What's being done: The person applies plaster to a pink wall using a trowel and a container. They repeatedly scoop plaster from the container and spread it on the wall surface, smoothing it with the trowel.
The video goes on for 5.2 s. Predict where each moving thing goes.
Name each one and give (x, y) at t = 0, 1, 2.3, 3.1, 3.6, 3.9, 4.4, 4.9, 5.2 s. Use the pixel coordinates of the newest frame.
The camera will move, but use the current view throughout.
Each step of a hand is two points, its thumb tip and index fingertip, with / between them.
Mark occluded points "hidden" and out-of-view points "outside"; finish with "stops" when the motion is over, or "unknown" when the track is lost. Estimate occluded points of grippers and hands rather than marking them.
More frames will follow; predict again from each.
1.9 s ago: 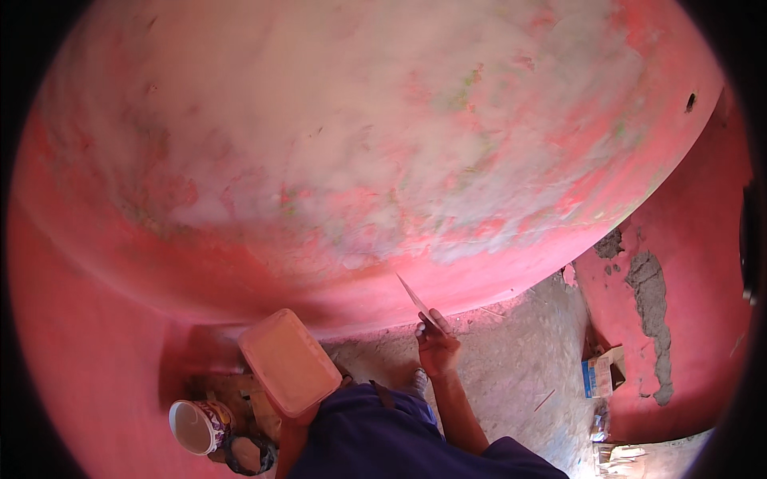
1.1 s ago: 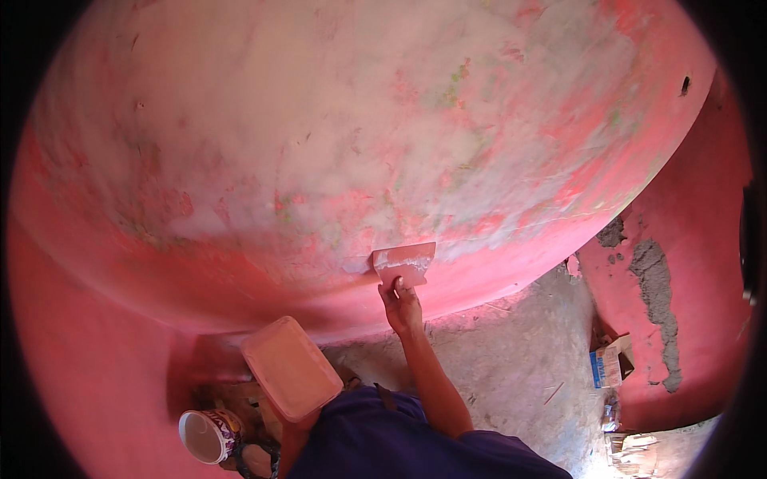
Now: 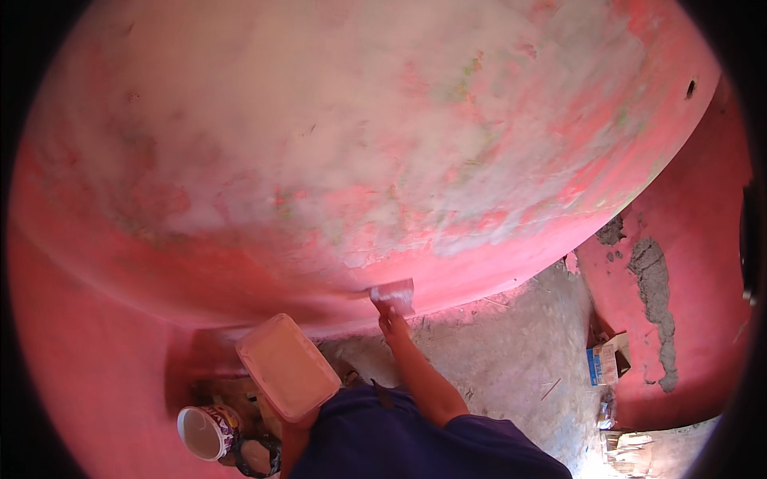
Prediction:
rectangular plastic plaster container: hidden hidden (338, 371) (337, 373) (337, 369) (331, 366) (310, 363) (299, 372) (289, 373)
flat reddish plaster scraper: (392, 297) (402, 329) (325, 323) (376, 357) (396, 363) (398, 354) (443, 288) (414, 258) (397, 266)
right hand: (391, 308)/(390, 308) (423, 334)/(417, 337) (338, 309)/(328, 302) (381, 338)/(373, 334) (393, 340)/(393, 337) (408, 329)/(401, 332) (437, 315)/(444, 302) (406, 276)/(412, 262) (388, 278)/(394, 265)

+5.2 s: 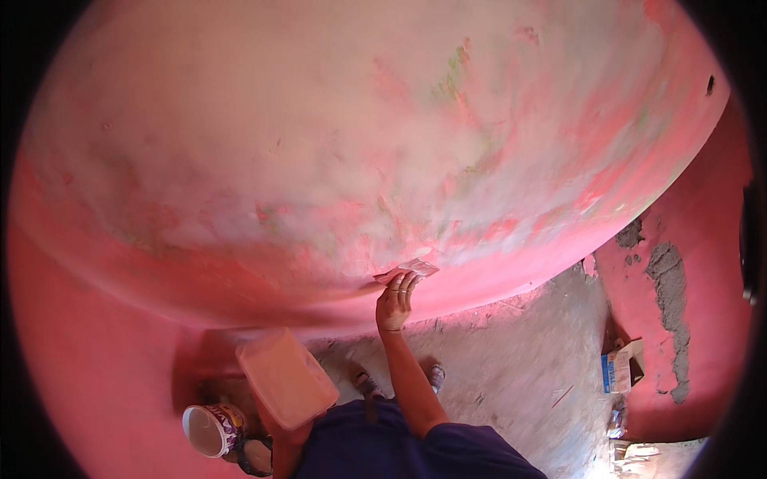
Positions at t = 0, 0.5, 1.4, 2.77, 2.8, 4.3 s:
rectangular plastic plaster container: (286, 378) (302, 369) (298, 371) (298, 380) (299, 380) (330, 386)
flat reddish plaster scraper: (406, 272) (412, 316) (422, 310) (406, 333) (404, 337) (343, 314)
left hand: (260, 391)/(284, 369) (269, 383)/(292, 363) (266, 381)/(291, 362) (273, 401)/(298, 382) (274, 398)/(300, 380) (285, 382)/(321, 364)
right hand: (396, 284)/(402, 271) (416, 331)/(418, 322) (422, 322)/(421, 318) (410, 340)/(407, 340) (412, 345)/(408, 346) (351, 298)/(347, 286)

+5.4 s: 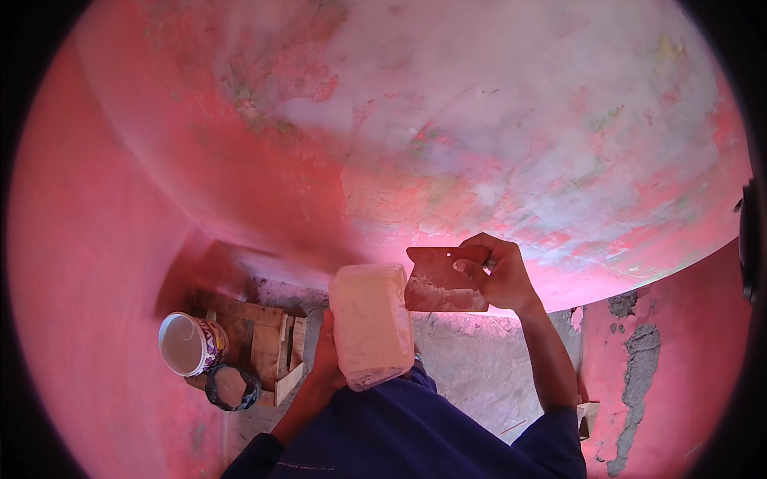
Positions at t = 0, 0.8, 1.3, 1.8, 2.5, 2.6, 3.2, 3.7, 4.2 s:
rectangular plastic plaster container: (372, 326) (371, 324) (365, 318) (360, 313) (350, 307) (345, 308) (341, 309) (330, 313) (330, 311)
flat reddish plaster scraper: (446, 279) (438, 297) (436, 324) (439, 314) (471, 283) (451, 284) (492, 273) (467, 244) (437, 295)
left hand: (326, 310)/(365, 301) (328, 310)/(366, 301) (327, 304)/(366, 298) (318, 310)/(358, 296) (320, 323)/(340, 305) (320, 327)/(337, 307) (325, 328)/(333, 306) (331, 341)/(318, 310) (310, 331)/(316, 307)
right hand: (458, 264)/(459, 255) (453, 284)/(452, 273) (441, 305)/(441, 295) (460, 300)/(446, 296) (468, 296)/(470, 290) (460, 296)/(459, 290) (479, 289)/(495, 281) (449, 246)/(474, 240) (443, 303)/(441, 301)

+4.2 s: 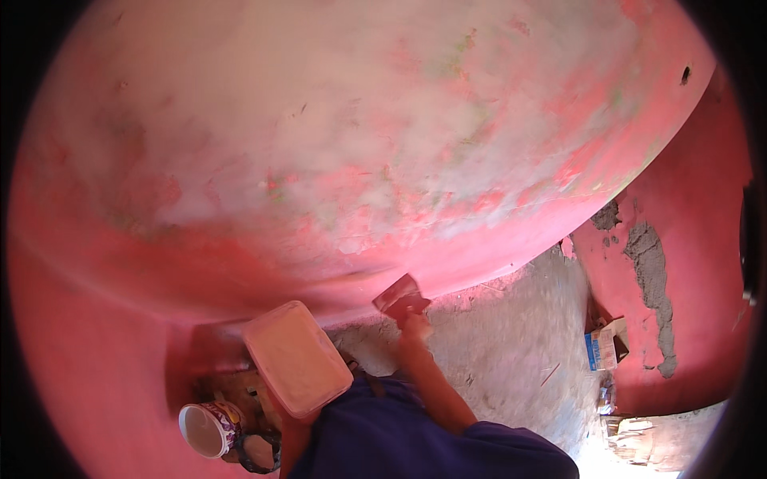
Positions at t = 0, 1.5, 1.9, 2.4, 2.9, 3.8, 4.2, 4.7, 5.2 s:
rectangular plastic plaster container: (297, 360) (303, 360) (302, 362) (309, 363) (329, 356) stops
flat reddish plaster scraper: (401, 299) (406, 297) (424, 238) (405, 313) (404, 303) (337, 352) (330, 355) (322, 356) (328, 351)
left hand: (286, 386)/(284, 362) (289, 383)/(299, 363) (288, 378)/(300, 359) (292, 380)/(305, 360) (301, 370)/(319, 350) (286, 362)/(316, 341) (286, 360)/(323, 336) stops
right hand: (410, 305)/(409, 303) (411, 302)/(409, 300) (425, 248)/(419, 247) (420, 328)/(417, 325) (439, 298)/(426, 300) (362, 346)/(363, 337) (352, 351)/(353, 344) (340, 353)/(342, 348) (354, 337)/(350, 340)

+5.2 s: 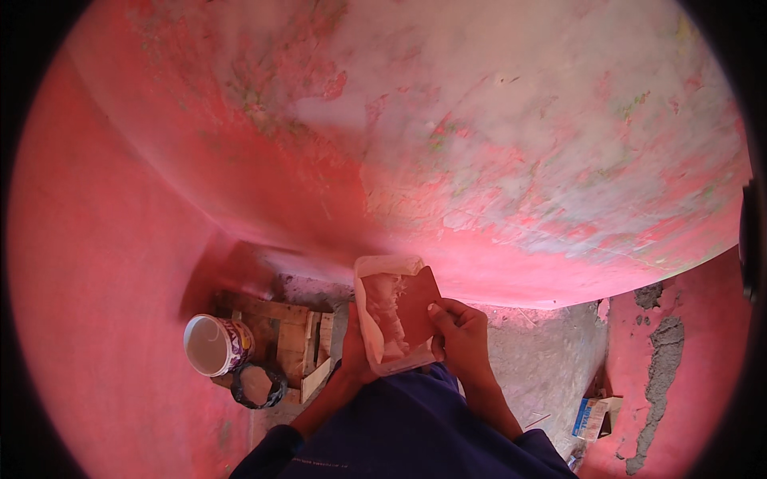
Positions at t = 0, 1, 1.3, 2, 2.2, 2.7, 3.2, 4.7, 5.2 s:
rectangular plastic plaster container: (395, 315) (389, 316) (392, 318) (393, 323) (393, 324) (399, 338) (458, 357) (499, 348) (525, 359)
flat reddish plaster scraper: (401, 311) (438, 304) (430, 307) (439, 303) (438, 299) (448, 313) (502, 319) (716, 171) (677, 172)
left hand: (348, 304)/(398, 295) (373, 325)/(387, 305) (348, 311)/(383, 298) (352, 315)/(383, 303) (353, 315)/(383, 303) (385, 354)/(389, 328) (482, 372)/(471, 341) (479, 372)/(493, 342) (515, 386)/(515, 357)
right hand: (434, 306)/(425, 308) (460, 325)/(465, 322) (452, 329)/(459, 326) (456, 325)/(459, 323) (466, 317)/(463, 315) (467, 332)/(460, 320) (519, 333)/(510, 323) (709, 226)/(715, 212) (662, 206)/(675, 189)

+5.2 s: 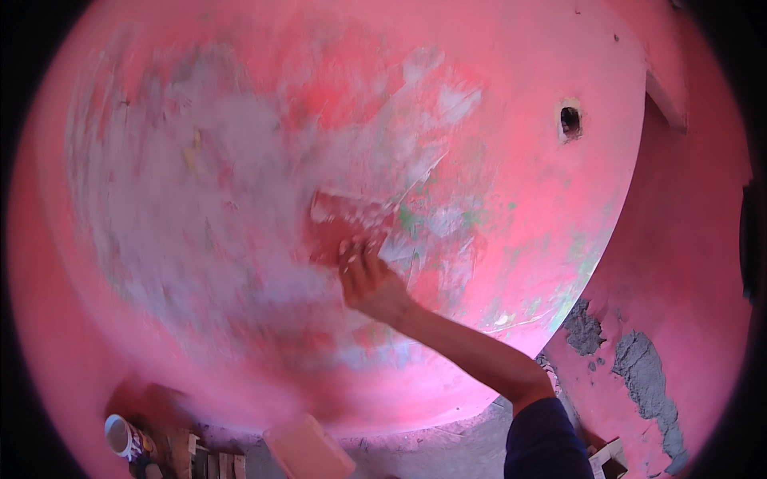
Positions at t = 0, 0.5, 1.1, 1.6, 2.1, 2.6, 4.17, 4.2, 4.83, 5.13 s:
rectangular plastic plaster container: (309, 450) (318, 465) (298, 471) (301, 452) (298, 444) (299, 452) (292, 461) (292, 460) (300, 465) (299, 467)
flat reddish plaster scraper: (351, 226) (363, 277) (455, 164) (378, 232) (439, 187) (462, 247) (403, 354) (411, 349) (425, 326) (476, 279)
left hand: (296, 471)/(304, 450) outside/(312, 463) outside/(294, 470) outside/(295, 451) (308, 468)/(288, 443) (278, 465)/(292, 450) outside/(284, 457) outside/(285, 457) outside/(294, 462) outside/(292, 465)
right hand: (358, 268)/(350, 243) (378, 309)/(370, 290) (493, 209)/(491, 198) (404, 266)/(387, 247) (451, 224)/(445, 203) (488, 272)/(487, 264) (424, 368)/(417, 363) (433, 365)/(427, 361) (434, 346)/(428, 335) (492, 309)/(489, 295)

